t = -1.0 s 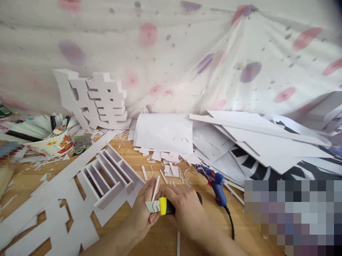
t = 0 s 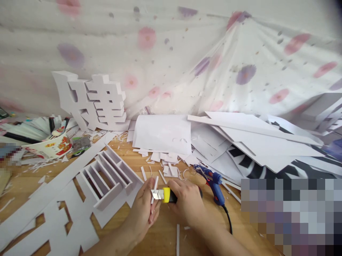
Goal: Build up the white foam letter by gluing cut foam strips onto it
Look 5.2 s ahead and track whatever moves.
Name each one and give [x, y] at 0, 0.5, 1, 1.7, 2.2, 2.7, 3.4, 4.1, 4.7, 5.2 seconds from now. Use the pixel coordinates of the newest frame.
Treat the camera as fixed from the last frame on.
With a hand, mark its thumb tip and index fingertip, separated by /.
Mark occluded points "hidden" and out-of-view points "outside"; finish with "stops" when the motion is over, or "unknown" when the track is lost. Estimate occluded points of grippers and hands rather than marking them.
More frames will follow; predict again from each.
small white foam strip: [155, 190] [156, 195] [158, 195] [160, 193] [159, 181] [166, 187] [163, 180] [166, 183] stops
yellow and black utility knife: [176, 195] [179, 193] [177, 198] [180, 184] [181, 186] [185, 188] stops
blue hot glue gun: [212, 180] [212, 180] [212, 180] [212, 180] [212, 180] [212, 180] [207, 173] [199, 179] [199, 182] [197, 186]
left hand: [154, 177]/[156, 196] [157, 182]/[158, 201] [158, 183]/[160, 202] [160, 184]/[160, 199] [161, 184]/[162, 186] [169, 189]/[169, 192] [160, 185]/[158, 187] [162, 187]/[162, 188] stops
right hand: [173, 196]/[170, 194] [176, 193]/[174, 191] [175, 198]/[172, 197] [176, 183]/[176, 180] [174, 187]/[172, 177] [222, 197]/[226, 194] [199, 176]/[198, 183] [194, 181]/[197, 194] [194, 184]/[199, 191] [194, 189]/[198, 196]

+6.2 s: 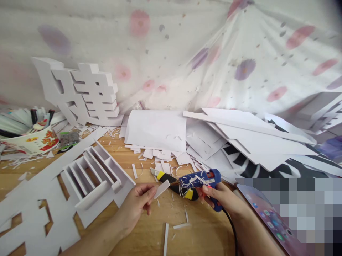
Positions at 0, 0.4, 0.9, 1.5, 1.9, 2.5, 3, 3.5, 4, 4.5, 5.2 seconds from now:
blue hot glue gun: [203, 181] [202, 181] [201, 178] [203, 182] [203, 184] [200, 183] [195, 185] [193, 187] [192, 189] [192, 185] [192, 189]
left hand: [158, 187]/[160, 191] [158, 188]/[160, 191] [160, 192]/[160, 186] [158, 193]/[161, 184] [154, 191]/[160, 184] [154, 191]/[160, 184] [155, 192]/[162, 184] stops
right hand: [202, 186]/[201, 197] [200, 185]/[202, 197] [196, 181]/[197, 191] [195, 189]/[200, 194] [196, 191]/[200, 193] [194, 191]/[195, 191] [190, 191]/[189, 189] [187, 193]/[184, 189] [187, 197]/[180, 190] [187, 192]/[185, 189] [187, 197]/[183, 193]

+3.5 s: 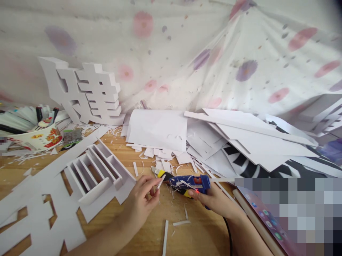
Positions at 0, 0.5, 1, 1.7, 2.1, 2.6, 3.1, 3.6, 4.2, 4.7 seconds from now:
small white foam strip: [161, 183] [162, 182] [161, 183] [162, 183] [161, 183] [159, 181] [158, 181] [147, 183] [130, 160] [98, 153]
blue hot glue gun: [192, 185] [191, 187] [192, 184] [192, 187] [202, 178] [211, 182] stops
left hand: [156, 190]/[163, 180] [155, 191]/[163, 179] [156, 191]/[162, 180] [156, 191]/[162, 179] [155, 190]/[162, 180] [153, 189]/[159, 177] [151, 186]/[156, 172] [143, 189]/[152, 172] [92, 153]/[90, 154] [92, 158]/[94, 157]
right hand: [187, 191]/[184, 188] [186, 195]/[180, 188] [187, 189]/[185, 187] [187, 195]/[183, 191] [196, 181]/[196, 184] [204, 185]/[203, 182] [254, 205]/[295, 178] [157, 184]/[142, 166] [135, 160]/[133, 158] [105, 152]/[101, 150]

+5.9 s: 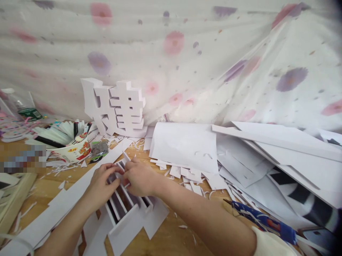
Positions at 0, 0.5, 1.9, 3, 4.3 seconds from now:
left hand: [117, 177]/[122, 173] [119, 177]/[121, 175] [118, 192]/[131, 183] [127, 181]/[130, 168] [125, 174]/[125, 169]
right hand: [129, 185]/[126, 187] [130, 186]/[126, 188] [139, 188]/[134, 189] [139, 189]/[132, 193] [151, 168]/[145, 174]

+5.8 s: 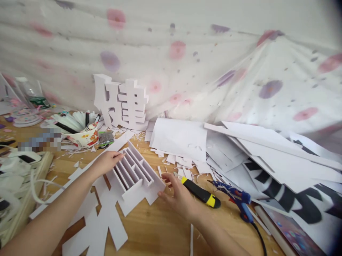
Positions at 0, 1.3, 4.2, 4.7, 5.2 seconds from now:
flat white foam letter with raised strips: [113, 195] [135, 200] stops
long white foam strip: [83, 175] [83, 175] [86, 196] [126, 188] [183, 202]
right hand: [160, 192]/[161, 178] [174, 170]/[169, 159] [84, 193]/[70, 195] [118, 186]/[116, 179] [143, 204]/[154, 191]

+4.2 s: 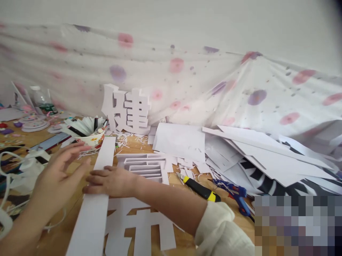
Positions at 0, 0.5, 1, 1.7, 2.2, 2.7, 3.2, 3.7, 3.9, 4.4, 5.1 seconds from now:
flat white foam letter with raised strips: [140, 197] [140, 197] [140, 197] [140, 197] [140, 197] [140, 197] [143, 197] [140, 199] [137, 199] [132, 196] [132, 196]
long white foam strip: [97, 193] [136, 184] [187, 199] [194, 199] [175, 185] [172, 186] [166, 186] [184, 194] [168, 192] [160, 186] [160, 183]
left hand: [90, 158]/[90, 148] [95, 156]/[98, 158] [114, 172]/[120, 176] [120, 195]/[115, 198] [119, 192]/[118, 188] [119, 190]/[121, 187] [139, 163]/[138, 153] [143, 175]/[143, 155] [137, 173]/[137, 155] [125, 157]/[126, 150] [108, 178]/[109, 178]
right hand: [98, 188]/[86, 191] [134, 177]/[131, 172] [152, 198]/[161, 187] [172, 195]/[172, 196] [167, 185]/[169, 189] [167, 188]/[166, 190] [169, 189]/[167, 189] [185, 196]/[175, 194] [174, 193]/[169, 194] [162, 186]/[159, 186] [163, 184]/[158, 183]

